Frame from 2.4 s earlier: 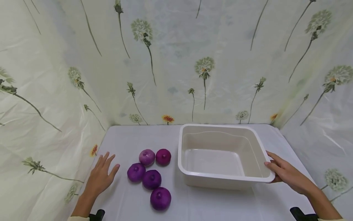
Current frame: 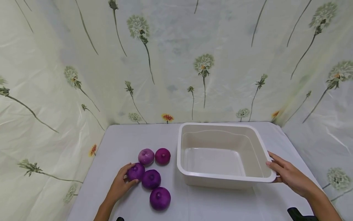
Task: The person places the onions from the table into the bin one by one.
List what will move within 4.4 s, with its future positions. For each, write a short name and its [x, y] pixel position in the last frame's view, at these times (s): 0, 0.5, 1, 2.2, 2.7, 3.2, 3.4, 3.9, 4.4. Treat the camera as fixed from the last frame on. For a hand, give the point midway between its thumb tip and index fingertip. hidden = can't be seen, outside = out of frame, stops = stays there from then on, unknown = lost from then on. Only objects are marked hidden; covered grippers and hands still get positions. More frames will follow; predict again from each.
purple onion: [136, 173] [132, 172] [132, 161] [149, 141] [165, 135] [182, 132] [189, 131] [209, 132] [222, 134]
left hand: [145, 170] [141, 169] [142, 159] [156, 141] [172, 134] [189, 131] [195, 130] [216, 131] [230, 133]

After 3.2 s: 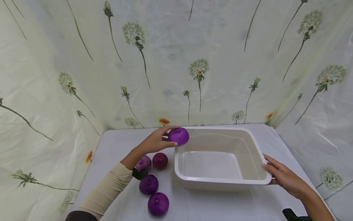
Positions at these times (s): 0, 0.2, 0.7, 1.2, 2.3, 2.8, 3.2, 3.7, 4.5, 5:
purple onion: [179, 136] [185, 135] [205, 136] [218, 137] [232, 159] [238, 167] [238, 171] [238, 173] stops
left hand: [185, 135] [192, 134] [212, 134] [226, 136] [238, 157] [244, 165] [244, 169] [244, 171] [245, 173] [245, 175]

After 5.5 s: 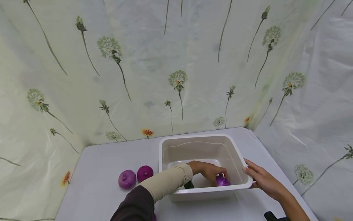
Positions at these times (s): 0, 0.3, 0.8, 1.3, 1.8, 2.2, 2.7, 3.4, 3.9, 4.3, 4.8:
left hand: [227, 181] [227, 182] [227, 181] [229, 162] [198, 137] [161, 147] [138, 171] [135, 172] [137, 174] [137, 175] [134, 173]

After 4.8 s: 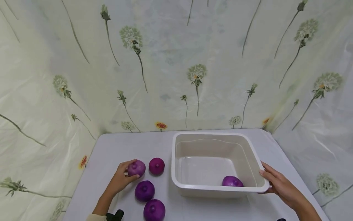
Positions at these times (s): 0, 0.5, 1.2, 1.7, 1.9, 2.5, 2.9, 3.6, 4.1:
pale purple onion: [136, 169] [138, 159] [146, 146] [159, 141] [166, 139] [195, 141] [206, 142] [222, 150] [228, 155]
left hand: [147, 165] [148, 156] [156, 145] [168, 139] [175, 137] [202, 139] [213, 141] [230, 149] [235, 154]

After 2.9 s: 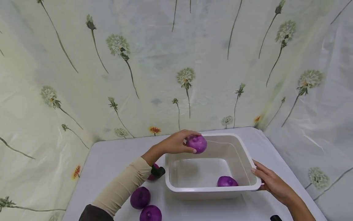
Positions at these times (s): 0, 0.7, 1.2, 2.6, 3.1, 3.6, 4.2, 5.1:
pale purple onion: [197, 144] [214, 150] [220, 155] [222, 167] [223, 168] [222, 168] [222, 168] [218, 167]
left hand: [204, 142] [222, 149] [227, 153] [229, 165] [229, 166] [228, 166] [228, 166] [231, 161]

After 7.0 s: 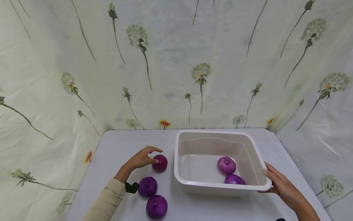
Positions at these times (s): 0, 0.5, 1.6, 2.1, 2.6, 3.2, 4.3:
magenta onion: [160, 163] [160, 163] [160, 160] [157, 149] [171, 136] [201, 139] [222, 173]
left hand: [168, 155] [168, 160] [169, 157] [166, 147] [178, 135] [207, 138] [228, 172]

